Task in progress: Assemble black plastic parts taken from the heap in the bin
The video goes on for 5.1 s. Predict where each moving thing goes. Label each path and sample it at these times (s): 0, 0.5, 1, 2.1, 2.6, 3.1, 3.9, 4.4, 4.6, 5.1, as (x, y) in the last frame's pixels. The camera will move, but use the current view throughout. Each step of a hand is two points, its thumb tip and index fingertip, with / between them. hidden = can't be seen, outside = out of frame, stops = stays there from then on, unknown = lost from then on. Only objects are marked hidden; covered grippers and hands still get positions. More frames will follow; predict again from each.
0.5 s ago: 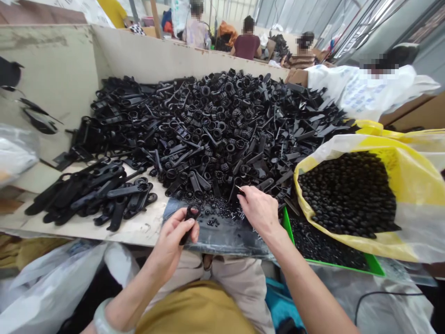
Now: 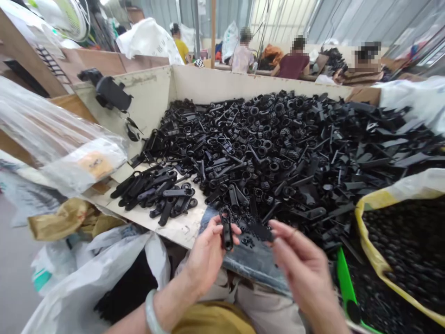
black plastic clip with ring end: (227, 230) (221, 226) (233, 231) (240, 244) (241, 255) (256, 302) (255, 271) (249, 280) (249, 279) (251, 270)
thin metal pick tool: hidden hidden hidden (255, 244) (253, 255) (273, 313) (271, 276) (266, 296) (265, 296) (266, 279)
flat black plastic cover: (261, 231) (231, 245) (235, 240) hidden hidden hidden hidden hidden hidden hidden
left hand: (227, 222)/(226, 220) (226, 221)/(222, 218) (235, 226)/(235, 227) (242, 256)/(243, 248) (237, 272)/(242, 256) (233, 327)/(255, 298) (244, 280)/(250, 270) (254, 295)/(262, 268) (254, 294)/(265, 272) (253, 287)/(258, 261)
right hand: (278, 236)/(272, 223) (244, 263)/(237, 258) (247, 260)/(233, 253) (238, 245)/(237, 243) (232, 257)/(229, 247) (242, 303)/(240, 291) (249, 274)/(245, 272) (248, 284)/(245, 281) (248, 285)/(244, 278) (245, 275)/(242, 276)

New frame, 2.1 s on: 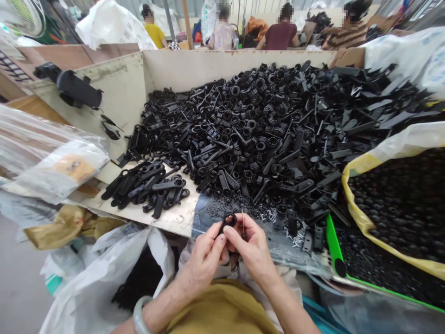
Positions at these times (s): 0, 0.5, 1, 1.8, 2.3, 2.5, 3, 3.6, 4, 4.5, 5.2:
black plastic clip with ring end: (229, 225) (230, 235) (245, 274) (244, 247) (239, 255) (239, 255) (241, 246) (206, 230) (223, 222) (150, 177) hidden
thin metal pick tool: (243, 223) (242, 233) (261, 281) (258, 249) (255, 267) (254, 267) (254, 253) (209, 231) (233, 221) hidden hidden
black plastic clip arm with open ring: hidden hidden hidden hidden hidden hidden (232, 180) (232, 180) (232, 180) (233, 183) (212, 205)
left hand: (230, 236)/(233, 228) (227, 251)/(231, 236) (225, 298)/(243, 270) (234, 257)/(240, 247) (244, 268)/(251, 243) (244, 267)/(254, 247) (242, 261)/(248, 238) (209, 243)/(214, 216) (219, 238)/(222, 218) (153, 181)/(147, 170) (217, 188)/(222, 189)
right hand: (226, 226)/(227, 225) (221, 238)/(219, 230) (232, 276)/(231, 267) (237, 250)/(235, 250) (238, 260)/(236, 257) (239, 261)/(235, 255) (235, 252)/(233, 253) (211, 229)/(208, 230) (218, 220)/(222, 230) (235, 189)/(234, 181) (241, 186)/(238, 183)

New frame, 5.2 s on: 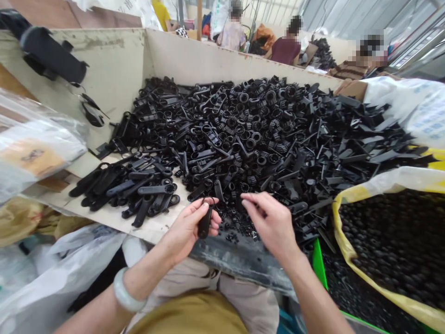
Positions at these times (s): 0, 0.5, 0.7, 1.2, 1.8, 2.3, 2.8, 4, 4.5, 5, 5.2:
thin metal pick tool: hidden hidden (253, 241) (255, 269) hidden hidden (255, 291) hidden hidden (235, 247) (229, 237)
black plastic clip arm with open ring: (205, 219) (208, 240) (210, 256) (218, 266) (223, 265) (224, 268) (230, 267) (200, 267) (198, 263) (194, 236) (209, 230)
black plastic clip arm with threaded ring: (243, 201) (240, 194) (230, 234) (227, 252) (229, 263) (229, 267) (233, 265) (204, 263) (202, 260) hidden hidden
left hand: (216, 205)/(219, 204) (209, 224)/(221, 223) (219, 236)/(226, 239) (231, 256)/(234, 260) (231, 276)/(236, 273) (232, 277)/(233, 280) (235, 274)/(236, 278) (210, 280)/(210, 271) (207, 277)/(206, 270) (197, 241)/(192, 250) (206, 236)/(204, 243)
right hand: (241, 205)/(237, 200) (246, 201)/(242, 189) (232, 238)/(229, 229) (237, 256)/(236, 252) (242, 265)/(231, 260) (241, 269)/(229, 264) (243, 272)/(234, 266) (211, 259)/(201, 249) (222, 257)/(215, 244) (229, 240)/(224, 244) (226, 234)/(222, 238)

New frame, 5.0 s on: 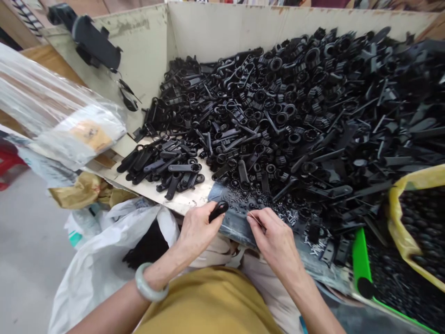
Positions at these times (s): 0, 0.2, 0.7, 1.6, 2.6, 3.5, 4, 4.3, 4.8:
thin metal pick tool: (259, 223) (253, 214) (266, 222) (259, 236) (264, 228) (273, 236) (273, 231) (275, 228) (252, 227)
black plastic clip arm with open ring: (218, 211) (232, 207) (227, 207) (221, 217) (229, 216) (236, 210) (239, 207) (242, 208) (239, 216)
left hand: (221, 213)/(217, 221) (230, 211)/(228, 216) (238, 210)/(231, 219) (233, 222)/(232, 226) (248, 227)/(235, 227) unknown
right hand: (253, 216)/(248, 220) (249, 210)/(246, 214) (253, 213)/(248, 215) (244, 228)/(238, 229) (247, 226)/(244, 229) (256, 227)/(251, 219) (258, 222)/(253, 216) (259, 220)/(255, 216) (249, 224)/(243, 220)

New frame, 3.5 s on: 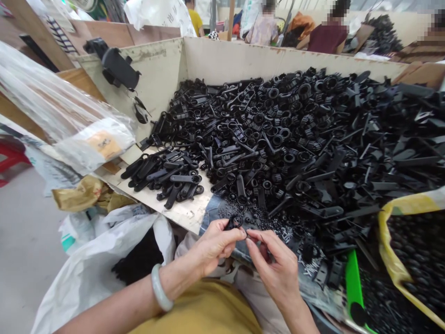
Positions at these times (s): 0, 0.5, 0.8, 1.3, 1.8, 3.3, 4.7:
thin metal pick tool: (267, 252) (267, 248) (269, 244) (247, 242) (238, 246) (247, 246) (264, 251)
right hand: (250, 242)/(246, 234) (253, 237)/(248, 231) (254, 236)/(250, 231) (244, 239)/(238, 235) (244, 243)/(236, 235) (240, 237)/(234, 234) (246, 238)/(242, 240)

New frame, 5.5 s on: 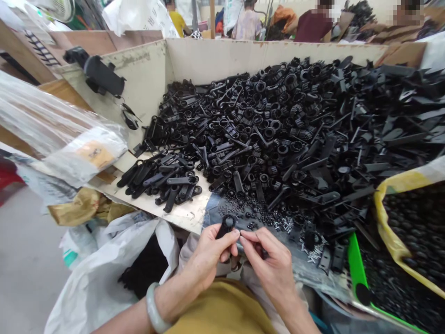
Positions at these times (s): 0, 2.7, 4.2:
thin metal pick tool: (261, 250) (248, 250) (246, 247)
black plastic clip arm with open ring: (226, 226) (233, 233) (232, 233)
left hand: (242, 230)/(231, 239) (235, 251)/(243, 237) (237, 246)/(241, 231)
right hand: (244, 237)/(238, 237) (236, 241)/(234, 237) (233, 238)/(233, 237)

